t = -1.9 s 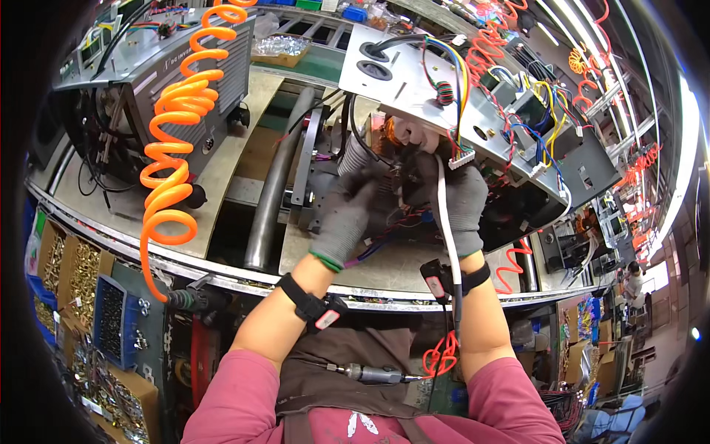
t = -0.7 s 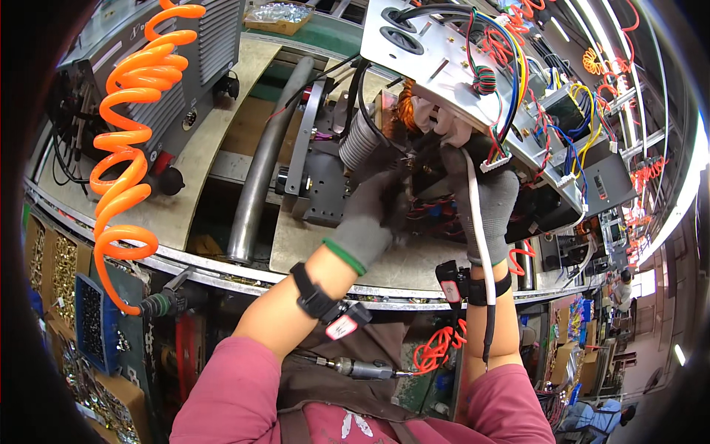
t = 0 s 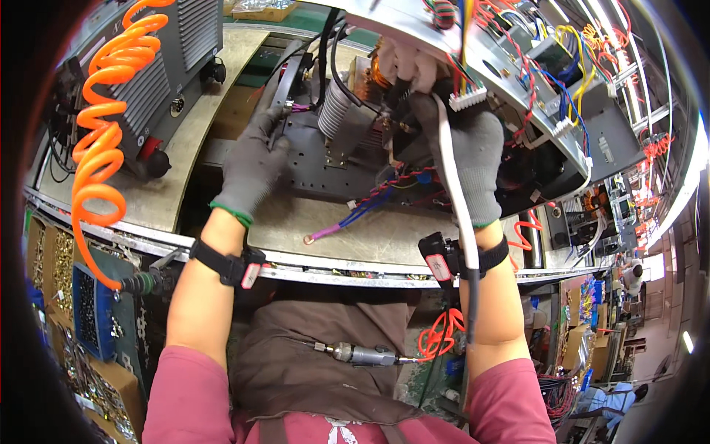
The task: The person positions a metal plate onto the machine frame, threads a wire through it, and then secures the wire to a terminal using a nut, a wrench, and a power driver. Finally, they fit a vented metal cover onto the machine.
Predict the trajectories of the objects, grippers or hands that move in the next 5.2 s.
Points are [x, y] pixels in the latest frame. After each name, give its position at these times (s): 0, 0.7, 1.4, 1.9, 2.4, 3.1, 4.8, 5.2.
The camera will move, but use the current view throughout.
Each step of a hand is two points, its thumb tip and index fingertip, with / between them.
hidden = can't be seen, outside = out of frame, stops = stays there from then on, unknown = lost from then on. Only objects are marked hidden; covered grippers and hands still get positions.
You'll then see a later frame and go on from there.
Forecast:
open machine chassis with silver top plate and wiring: [433, 94] [429, 93] [436, 124] [459, 142] [438, 135] [437, 139] [407, 102] [407, 102]
left hand: [284, 143]/[279, 110] [276, 135]/[257, 108] [343, 224]/[311, 190] [353, 225]/[329, 195] [352, 226]/[323, 200] [324, 218]/[304, 187] [254, 102]/[233, 87] [278, 89]/[268, 74]
right hand: [422, 108]/[434, 105] [574, 119]/[537, 124] [565, 128]/[554, 133] [503, 204]/[491, 200] [431, 190]/[435, 166] [395, 199]/[399, 181] [428, 248]/[436, 227] [424, 263]/[427, 245]

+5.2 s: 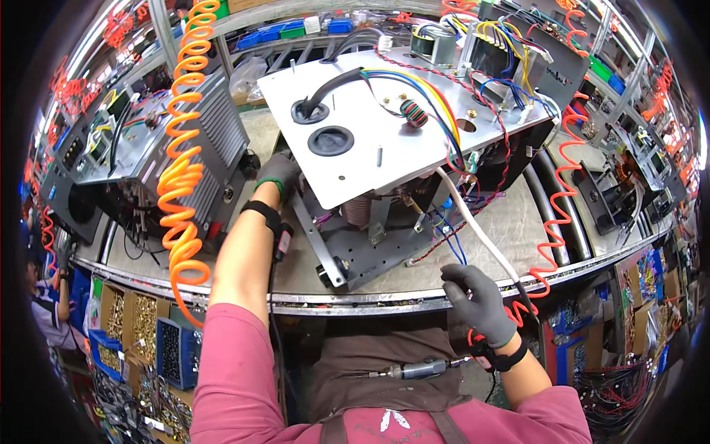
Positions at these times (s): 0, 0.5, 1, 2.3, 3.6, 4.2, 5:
open machine chassis with silver top plate and wiring: [399, 150] [399, 150] [399, 150] [408, 185] [392, 235] [423, 214] [391, 219]
left hand: [307, 164]/[296, 153] [289, 121]/[282, 117] [299, 151]/[298, 143] [345, 239]/[331, 226] [345, 325]/[313, 305] [360, 327]/[332, 311] [339, 332]/[305, 311]
right hand: [450, 284]/[449, 268] [444, 281]/[442, 267] [426, 276]/[423, 257] [363, 303]/[369, 267] [428, 356]/[422, 322] [447, 328]/[455, 304] [440, 219]/[445, 192]

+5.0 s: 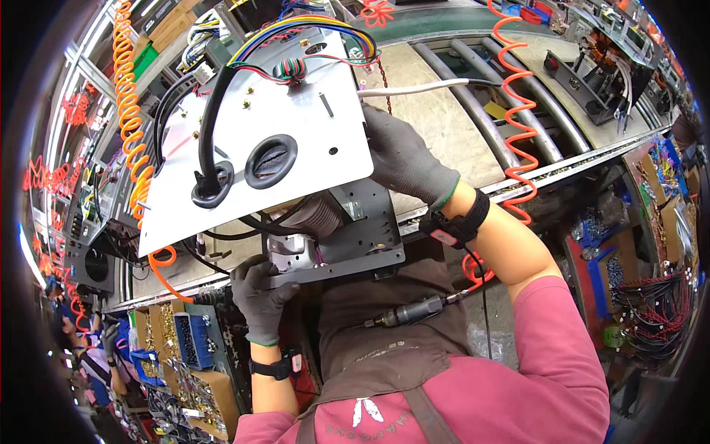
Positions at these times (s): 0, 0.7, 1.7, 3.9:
open machine chassis with silver top plate and wiring: [283, 161] [273, 172] stops
left hand: [302, 283]/[272, 270] [218, 269]/[209, 259] [146, 210]/[144, 188] [279, 252]/[271, 241]
right hand: [338, 143]/[338, 117] [332, 138]/[323, 113] [306, 148]/[300, 98] unknown

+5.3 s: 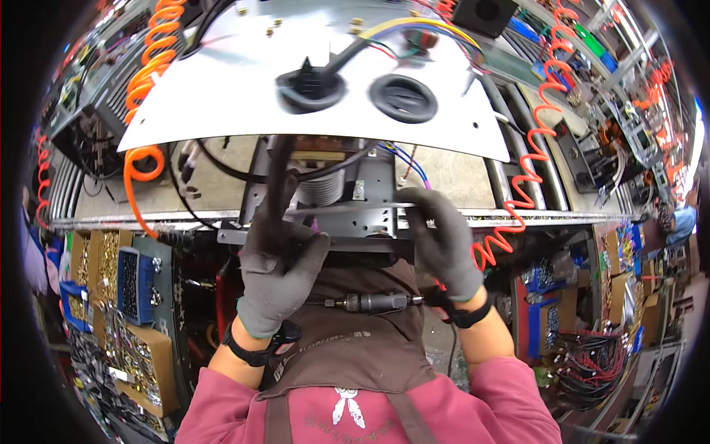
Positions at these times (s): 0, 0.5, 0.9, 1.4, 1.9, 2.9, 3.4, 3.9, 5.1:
narrow flat metal plate: [347, 208] [316, 216] [323, 224] [328, 218] [326, 211] [349, 189] [346, 190] [353, 194] [325, 211]
left hand: [321, 245]/[284, 186] [237, 238]/[223, 208] [274, 219]/[267, 207] [282, 215]/[265, 189] [290, 219]/[273, 183] [130, 404]/[128, 400] [125, 388]/[117, 383] [71, 355]/[70, 354] [51, 246]/[49, 238]
right hand: [406, 213]/[401, 197] [365, 229]/[358, 213] [364, 235]/[369, 217] [369, 231]/[378, 212] [366, 223]/[372, 210] [393, 207]/[394, 190] [395, 209]/[394, 192] [394, 209]/[392, 192] [371, 229]/[373, 214]

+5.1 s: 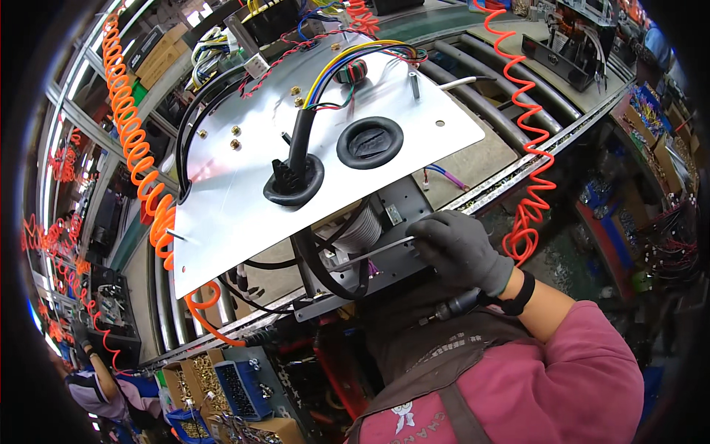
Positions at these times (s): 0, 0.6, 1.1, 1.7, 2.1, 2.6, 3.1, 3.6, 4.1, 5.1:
narrow flat metal plate: [373, 253] [367, 257] [363, 258] [362, 260] [351, 265] [349, 275] [358, 269] [366, 266] [361, 262] [367, 258]
left hand: [145, 389]/[140, 383] [174, 396]/[168, 391] [178, 394]/[173, 389] [179, 403]/[172, 398] [147, 426]/[139, 421] [300, 308]/[291, 298] [294, 295]/[297, 288] [301, 301]/[293, 288] [308, 288]/[302, 273] [312, 276]/[306, 269]
right hand: [420, 247]/[415, 233] [414, 249]/[410, 234] [412, 251]/[408, 235] [410, 251]/[406, 237] [406, 261]/[394, 244] [413, 251]/[396, 239] [415, 251]/[398, 234] [415, 244]/[400, 232] [412, 244]/[402, 227] [413, 238]/[411, 218]

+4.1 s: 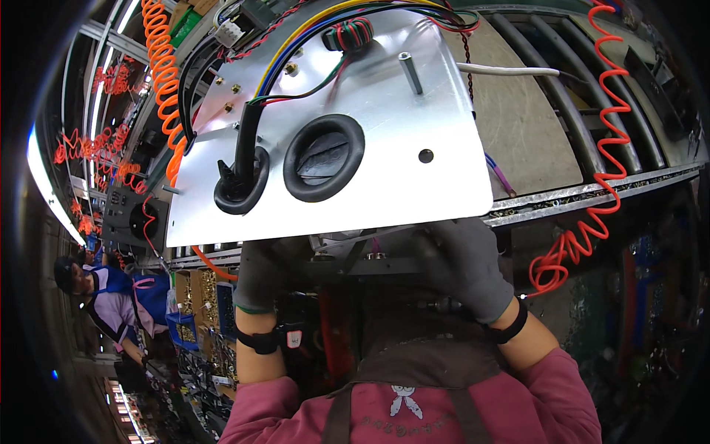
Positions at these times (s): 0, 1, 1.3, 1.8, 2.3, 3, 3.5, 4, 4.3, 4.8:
narrow flat metal plate: [366, 236] [370, 237] [359, 239] [353, 223] [347, 208] [344, 213] [343, 216] [345, 213] [344, 214] [345, 222]
left hand: [310, 244]/[309, 228] [315, 235]/[313, 224] [326, 240]/[317, 224] [338, 234]/[304, 210] [242, 338]/[239, 330] [258, 370]/[257, 369] [246, 369]/[254, 374] [219, 356]/[217, 354] [217, 342]/[215, 339] [218, 353]/[218, 351]
right hand: [424, 238]/[418, 217] [423, 236]/[426, 215] [388, 251]/[377, 226] [346, 227]/[337, 216] [349, 219]/[337, 206] stops

